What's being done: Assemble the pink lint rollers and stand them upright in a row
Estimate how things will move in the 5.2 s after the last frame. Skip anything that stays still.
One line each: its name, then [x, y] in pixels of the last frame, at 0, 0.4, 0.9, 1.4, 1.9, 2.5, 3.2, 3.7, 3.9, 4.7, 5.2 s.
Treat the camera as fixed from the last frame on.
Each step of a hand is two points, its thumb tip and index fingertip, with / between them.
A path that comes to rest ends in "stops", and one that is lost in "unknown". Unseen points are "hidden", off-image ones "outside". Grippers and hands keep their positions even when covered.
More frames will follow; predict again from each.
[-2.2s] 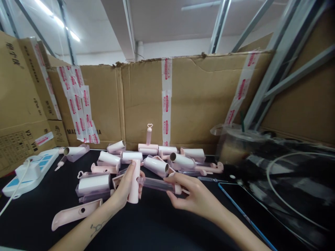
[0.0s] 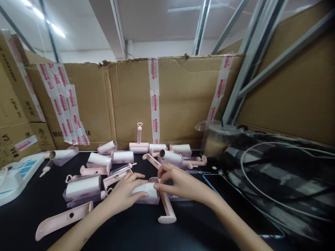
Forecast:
pink roller bracket: [165, 202] [165, 202] [165, 202] [165, 202] [165, 202] [165, 202] [165, 202] [165, 202] [165, 202] [165, 202] [152, 190]
clear handle with heart loop: [179, 198] [179, 198] [179, 198] [179, 198] [179, 198] [179, 198] [179, 198] [179, 198] [179, 198] [179, 197] [166, 189]
white adhesive roll: [145, 190] [148, 185] [135, 169] [128, 172] [135, 176] [128, 170] [126, 163] [132, 165] [133, 166] [128, 168] [123, 167]
translucent purple roller cover: [146, 198] [138, 197] stops
round pink end cap: hidden hidden [133, 193] [137, 177] [143, 171] [122, 157] hidden hidden hidden hidden hidden
round pink end cap: hidden hidden [144, 195] [144, 195] [144, 195] [144, 195] [144, 192] [145, 160] [145, 160] hidden hidden
left hand: [146, 194]/[150, 183] [148, 186]/[150, 177] [132, 171]/[131, 161] [129, 166]/[129, 160] [140, 180]/[137, 169] [128, 165]/[122, 151] [118, 156]/[117, 150] [124, 163]/[126, 159] [124, 162]/[126, 158] [126, 170]/[131, 158] [124, 161]/[125, 158]
right hand: [156, 184]/[159, 189] [156, 175]/[154, 181] [155, 177]/[152, 177] [144, 176]/[141, 177] [144, 164]/[141, 159] [145, 172]/[139, 165] [146, 189]/[143, 188] [146, 161]/[142, 150] [145, 164]/[143, 148] [180, 204]/[176, 192] unknown

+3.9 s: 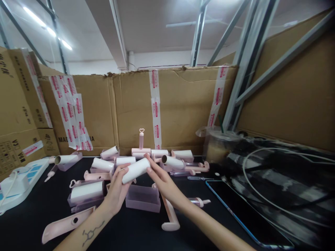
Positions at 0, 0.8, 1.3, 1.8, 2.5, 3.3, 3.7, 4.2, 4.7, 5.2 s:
pink roller bracket: [169, 209] [169, 209] [155, 196] [142, 182] [145, 206] [156, 216] [162, 212] [160, 207] [142, 185] [148, 180]
clear handle with heart loop: [194, 203] [182, 204] [169, 194] [154, 184] [165, 212] [176, 216] [177, 211] [176, 206] [164, 181] [167, 171]
white adhesive roll: [136, 171] [131, 173] [127, 172] [129, 178] [136, 200] [143, 210] [148, 206] [147, 206] [131, 186] [143, 188]
left hand: [127, 167]/[130, 163] [130, 174]/[134, 164] [128, 166]/[129, 163] [130, 164]/[130, 160] [153, 197]/[143, 176] [158, 199]/[150, 186] [162, 193]/[153, 182] [161, 196]/[149, 174] [139, 173]/[124, 157] [136, 210]/[130, 163]
right hand: [148, 169]/[146, 154] [183, 211]/[178, 198] unknown

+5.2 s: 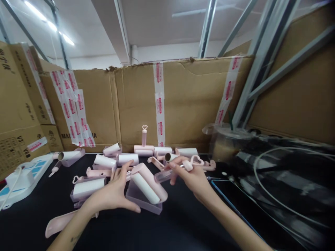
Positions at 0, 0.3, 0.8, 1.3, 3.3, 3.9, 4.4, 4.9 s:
pink roller bracket: [152, 181] [158, 192] [162, 198] [168, 196] [126, 149] stops
clear handle with heart loop: [172, 172] [171, 179] [164, 180] [168, 174] [125, 138] stops
white adhesive roll: [146, 189] [156, 202] [161, 209] [167, 208] [126, 153] stops
translucent purple roller cover: [143, 199] [157, 210] [162, 215] [167, 214] [126, 155] stops
pink roller bracket: [157, 164] [157, 164] [157, 164] [157, 164] [161, 168] [164, 199] [137, 182] [142, 195]
clear handle with heart loop: hidden hidden hidden hidden hidden [195, 176] [181, 172] [156, 191]
left hand: [139, 210]/[133, 162] [140, 213]/[140, 170] [143, 212]/[141, 174] [141, 173]/[133, 151] [136, 188]/[140, 176] [156, 200]/[153, 176] [145, 174]/[142, 174] [140, 172]/[146, 174]
right hand: [168, 164]/[169, 169] [163, 172]/[168, 178] [157, 177]/[162, 180] [165, 170]/[166, 173] [172, 173]/[166, 170] [168, 173]/[159, 186] [188, 174]/[182, 170] [156, 197]/[149, 183]

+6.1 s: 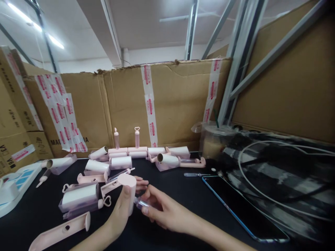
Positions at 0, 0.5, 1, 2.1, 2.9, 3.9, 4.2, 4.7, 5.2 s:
pink roller bracket: [129, 192] [131, 198] [148, 178] [148, 228] [143, 228] stops
clear handle with heart loop: [142, 204] [143, 212] [148, 213] [124, 230] stops
white adhesive roll: [168, 160] [168, 160] [168, 160] [165, 171] [131, 194] [132, 201] [135, 201] [130, 177] [131, 177]
round pink end cap: hidden hidden hidden [157, 186] [158, 181] [137, 178] [136, 175] hidden hidden
round pink end cap: hidden hidden hidden [169, 189] [169, 189] [169, 189] [169, 189] [155, 165] [146, 169]
left hand: [128, 183]/[141, 181] [138, 197]/[144, 189] unknown
right hand: [143, 207]/[145, 203] [142, 214]/[142, 208] [147, 190]/[141, 184] [161, 164]/[161, 162] [160, 182]/[157, 180] [143, 197]/[137, 174] [159, 169]/[151, 162] [156, 168]/[158, 166] [147, 187]/[149, 160]

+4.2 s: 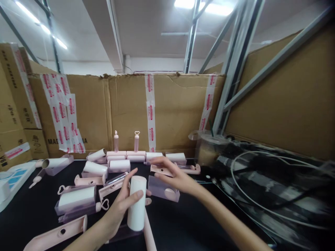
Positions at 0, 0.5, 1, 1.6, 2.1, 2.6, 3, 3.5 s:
pink roller bracket: [149, 234] [149, 234] [149, 234] [154, 230] [147, 221] [154, 235] [145, 206] [138, 196]
clear handle with heart loop: [124, 234] [124, 234] [124, 234] [132, 233] [124, 225] [138, 248] [133, 233] [137, 227]
white adhesive roll: [137, 204] [132, 181] [133, 180] [154, 183] [166, 185] [162, 214] [143, 187] [137, 180]
round pink end cap: [170, 194] [156, 170] [148, 173] hidden hidden hidden hidden hidden
left hand: [143, 189]/[137, 174] [128, 175]/[121, 171] [128, 177]/[125, 173] [146, 206]/[140, 177] [145, 189]/[145, 186] [145, 198]/[142, 189] [135, 178]/[135, 177] [126, 175]/[127, 174]
right hand: [160, 174]/[152, 166] [156, 172]/[157, 171] [149, 191]/[150, 164] [158, 173]/[156, 164] [160, 168]/[153, 173] [146, 196]/[150, 197] [157, 172]/[151, 187] [149, 185]/[149, 193]

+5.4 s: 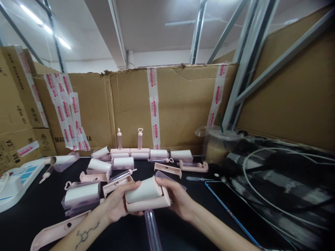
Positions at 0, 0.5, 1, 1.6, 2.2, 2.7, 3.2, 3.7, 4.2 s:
pink roller bracket: [149, 204] [149, 204] [148, 204] [149, 203] [140, 181] [170, 176] [159, 204] [125, 168] hidden
clear handle with heart loop: [152, 231] [154, 233] [153, 231] [154, 236] [142, 213] [178, 155] [162, 185] [135, 149] hidden
white adhesive roll: [143, 190] [144, 190] [144, 191] [146, 190] [140, 172] [168, 187] [160, 214] [125, 177] hidden
translucent purple roller cover: [173, 181] [173, 181] [173, 181] [173, 181] [173, 181] [173, 181] [161, 219] [125, 181] hidden
left hand: [140, 182]/[142, 186] [140, 182]/[146, 188] [140, 183]/[144, 187] [136, 178]/[141, 182] [137, 177]/[140, 175] [148, 199]/[142, 179] [152, 222]/[149, 197] [120, 181]/[116, 161] unknown

